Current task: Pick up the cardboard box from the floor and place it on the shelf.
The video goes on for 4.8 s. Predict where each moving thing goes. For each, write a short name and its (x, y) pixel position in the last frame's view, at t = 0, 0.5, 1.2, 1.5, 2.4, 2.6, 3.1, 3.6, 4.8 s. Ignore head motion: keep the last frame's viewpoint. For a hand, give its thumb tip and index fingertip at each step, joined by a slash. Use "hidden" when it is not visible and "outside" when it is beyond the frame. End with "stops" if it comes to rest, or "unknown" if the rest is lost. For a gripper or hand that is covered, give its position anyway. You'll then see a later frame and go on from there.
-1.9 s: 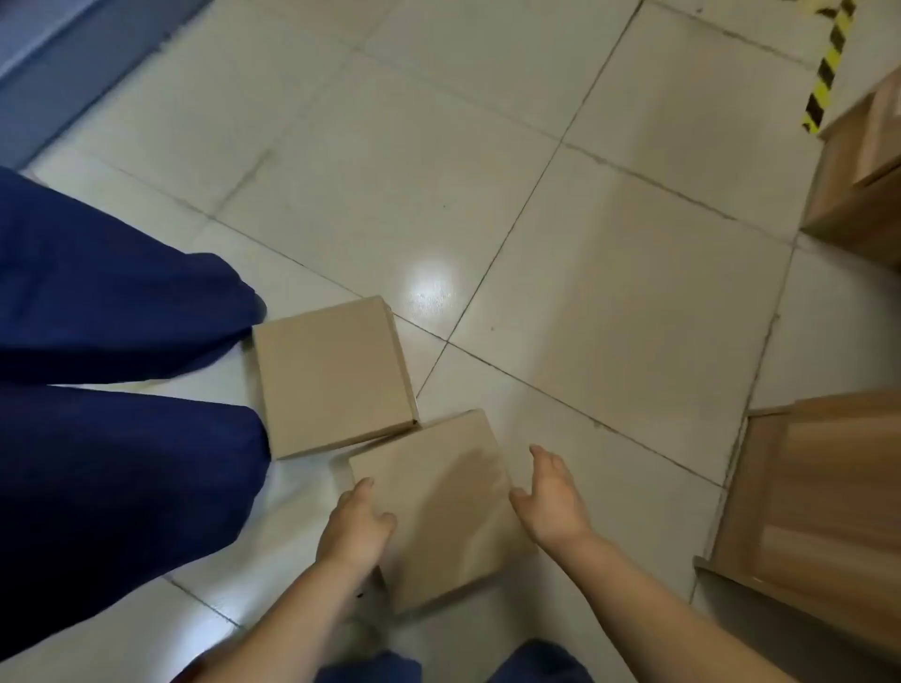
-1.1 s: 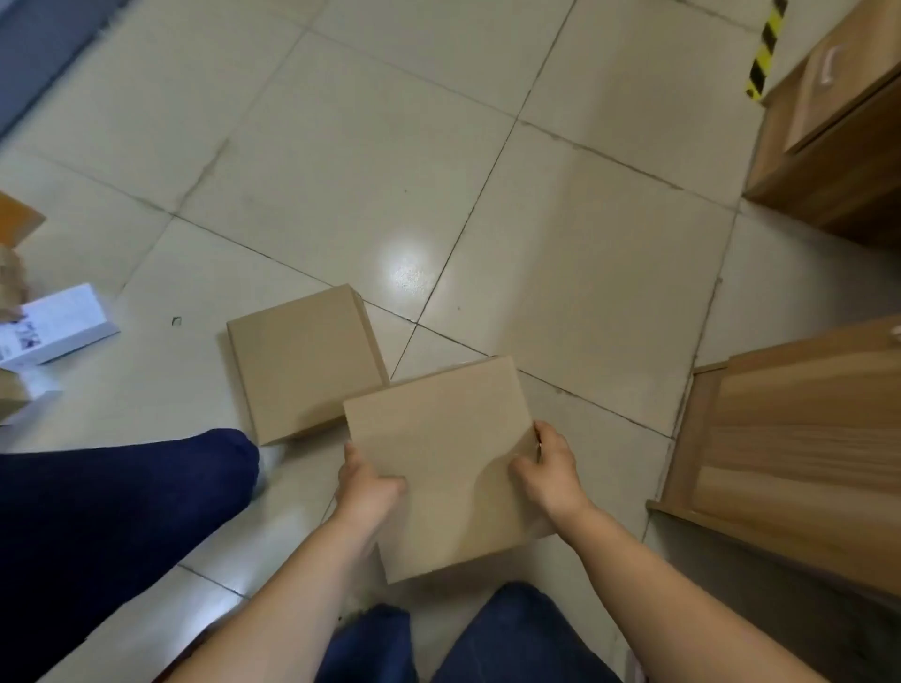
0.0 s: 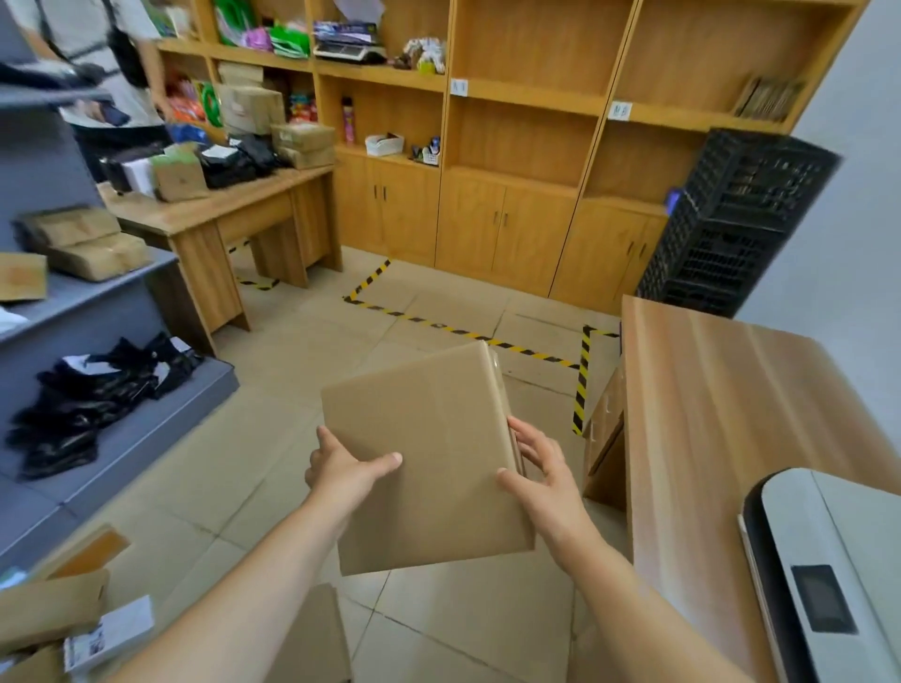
cardboard box with red sticker: (427, 460) (443, 398) (463, 359) (442, 347) (433, 344) (442, 340) (444, 309) (465, 276) (496, 171)
left hand: (397, 450)/(314, 424) (419, 406)/(369, 349) (484, 422)/(451, 342) (477, 403)/(381, 307) (337, 371)/(312, 294) (335, 366)/(329, 315) (356, 341)/(339, 281) (389, 321)/(377, 258) (463, 208)/(448, 172)
right hand: (499, 472)/(502, 420) (489, 425)/(558, 369) (463, 433)/(538, 330) (468, 452)/(487, 341) (535, 434)/(596, 371) (530, 432)/(567, 371) (495, 415)/(545, 358) (507, 361)/(552, 312) (520, 206)/(543, 183)

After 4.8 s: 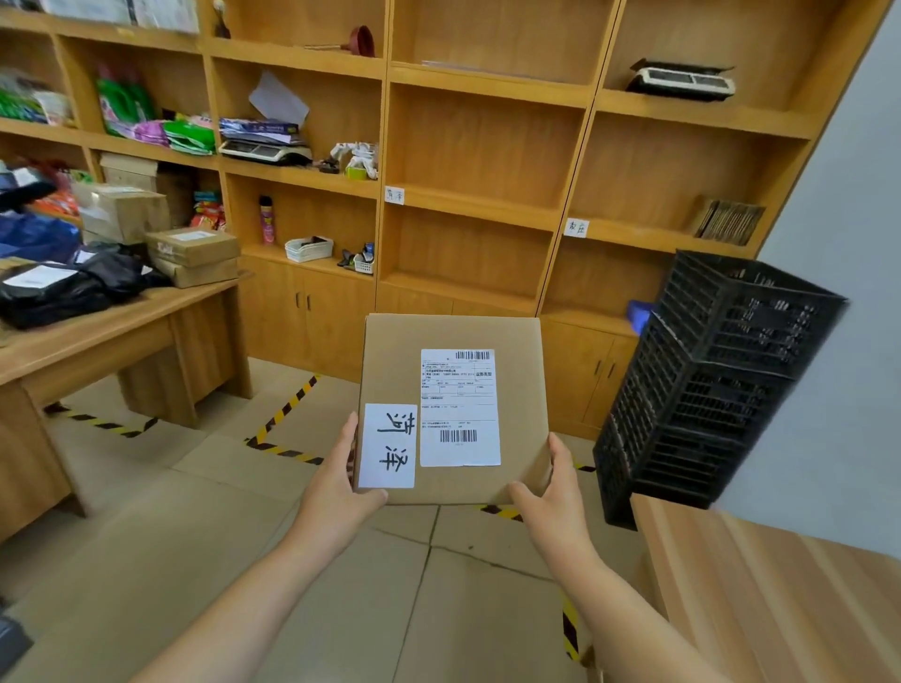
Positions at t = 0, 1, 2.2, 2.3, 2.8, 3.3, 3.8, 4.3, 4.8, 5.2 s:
cardboard box with red sticker: (453, 410) (466, 263) (421, 214) (418, 212) (413, 190) (413, 169) (409, 165) stops
left hand: (387, 494)/(356, 412) (429, 302)/(430, 271) (396, 240)/(399, 221) (393, 238)/(397, 220) (396, 214)/(395, 197) (398, 195)/(395, 176) (396, 186)/(396, 171) (391, 190)/(400, 169) (391, 180)/(403, 164) (394, 177)/(403, 160)
right hand: (506, 484)/(543, 428) (490, 300)/(512, 279) (435, 242)/(454, 226) (433, 240)/(449, 222) (426, 217)/(427, 198) (423, 195)/(427, 180) (419, 189)/(420, 174) (417, 179)/(422, 168) (413, 187)/(411, 169) (413, 187)/(411, 170)

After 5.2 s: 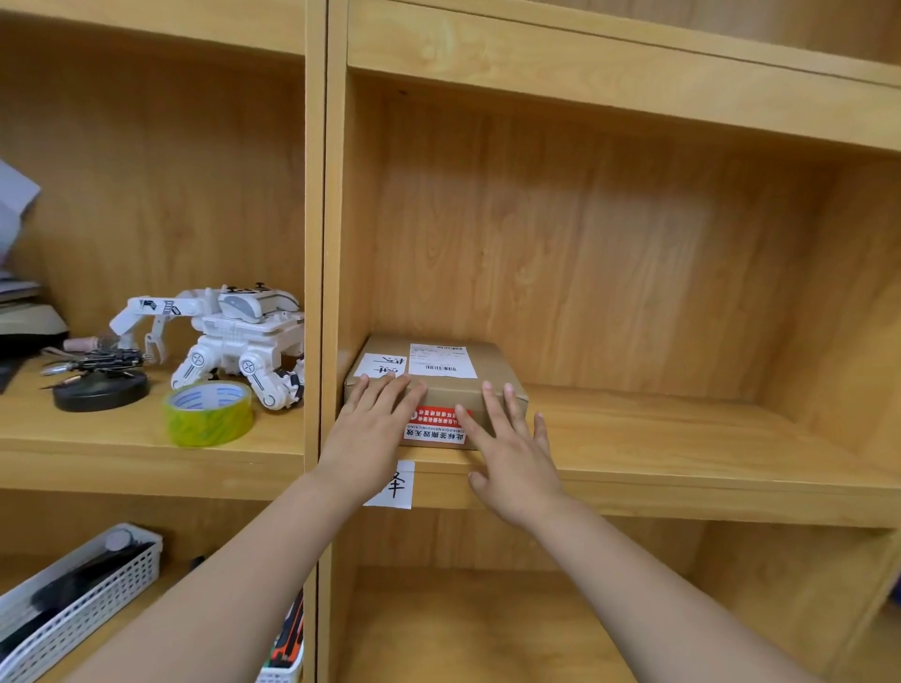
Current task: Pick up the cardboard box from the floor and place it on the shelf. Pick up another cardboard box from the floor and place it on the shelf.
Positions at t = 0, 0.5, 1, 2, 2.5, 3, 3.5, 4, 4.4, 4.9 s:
left hand: (389, 433)/(423, 370) (456, 527)/(475, 460) (586, 618)/(625, 590) unknown
right hand: (474, 467)/(458, 399) (503, 520)/(502, 454) outside/(670, 608) unknown

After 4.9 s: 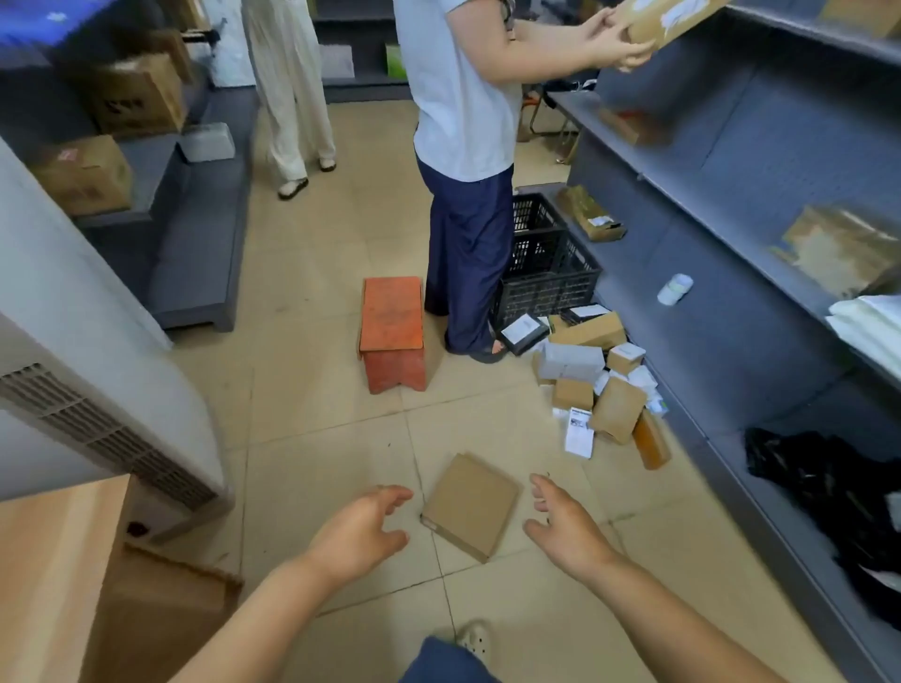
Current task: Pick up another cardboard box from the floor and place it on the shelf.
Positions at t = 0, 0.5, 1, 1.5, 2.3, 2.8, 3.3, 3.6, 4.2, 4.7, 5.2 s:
cardboard box with torn sticker: (470, 506) (470, 506) (470, 506) (465, 501) (465, 494) (447, 478) (422, 416) (405, 364) (377, 319) (325, 286) (258, 254)
left hand: (406, 530)/(409, 485) (419, 453)/(422, 430) (426, 471)/(429, 453) (434, 490)/(437, 476) (438, 484)/(439, 470) (413, 462)/(418, 458) (376, 387)/(372, 383) (338, 325)/(344, 323) (262, 266)/(288, 273) (193, 242)/(220, 250) (152, 249)/(151, 236)
right hand: (526, 522)/(529, 474) (509, 467)/(516, 443) (481, 500)/(490, 484) (489, 505)/(496, 496) (487, 500)/(496, 501) (477, 480)/(482, 473) (471, 389)/(471, 392) (471, 325)/(456, 330) (452, 263)/(445, 290) (387, 244)/(383, 263) (299, 218)/(314, 235)

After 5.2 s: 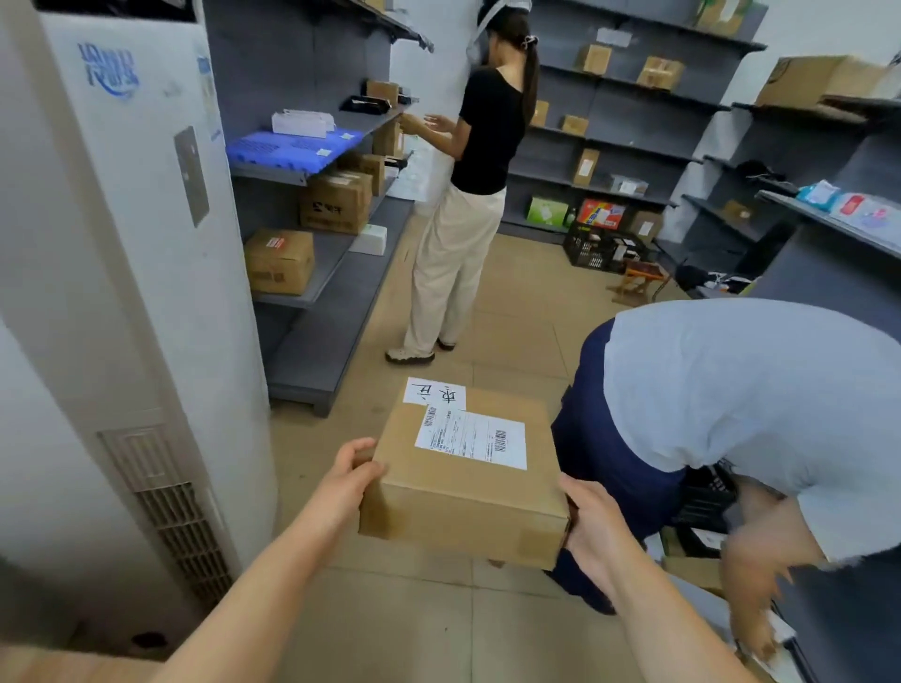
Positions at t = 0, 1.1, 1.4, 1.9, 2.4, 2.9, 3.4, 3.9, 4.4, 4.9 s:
cardboard box with torn sticker: (466, 469) (425, 339) (387, 373) (311, 542) outside hidden hidden hidden hidden hidden
left hand: (386, 462)/(384, 439) (440, 382)/(370, 382) (396, 414)/(314, 433) (345, 637)/outside unknown
right hand: (546, 470)/(541, 477) (449, 390)/(443, 385) (426, 394)/(448, 363) (369, 487)/(351, 436) outside unknown

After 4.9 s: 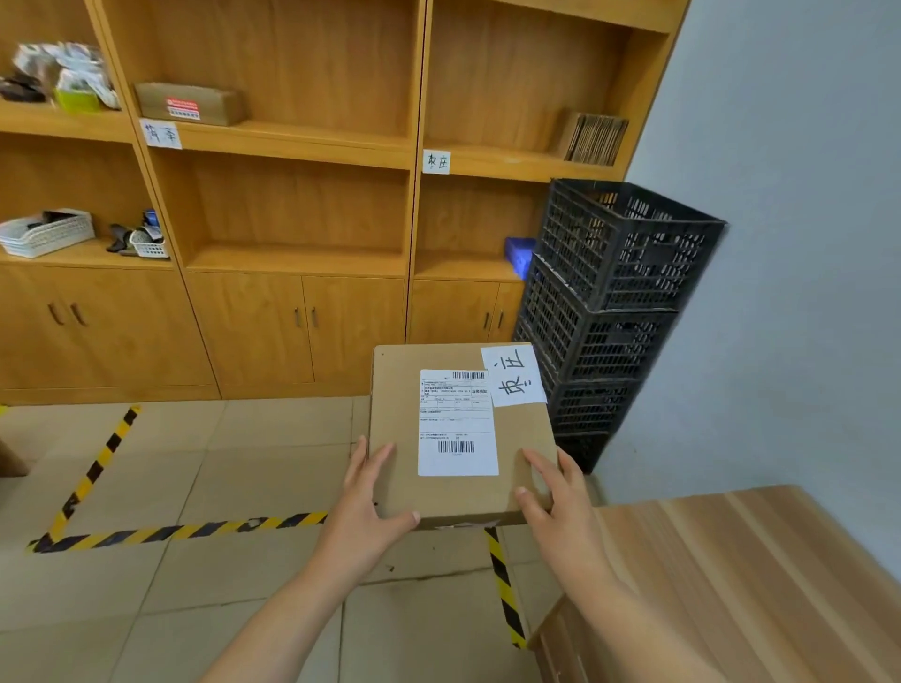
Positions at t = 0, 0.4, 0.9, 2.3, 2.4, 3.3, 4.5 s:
cardboard box with torn sticker: (462, 432) (480, 340) (478, 283) (479, 149) (477, 145) (465, 124) (459, 120)
left hand: (418, 511)/(389, 436) (454, 393)/(431, 344) (461, 322)/(440, 287) (461, 180)/(456, 151) (462, 175)/(456, 147) (453, 140)/(453, 122) (431, 141)/(448, 116)
right hand: (519, 489)/(521, 448) (524, 375)/(523, 348) (513, 311)/(512, 291) (495, 177)/(497, 161) (494, 172)/(496, 158) (482, 140)/(484, 128) (477, 142)/(476, 111)

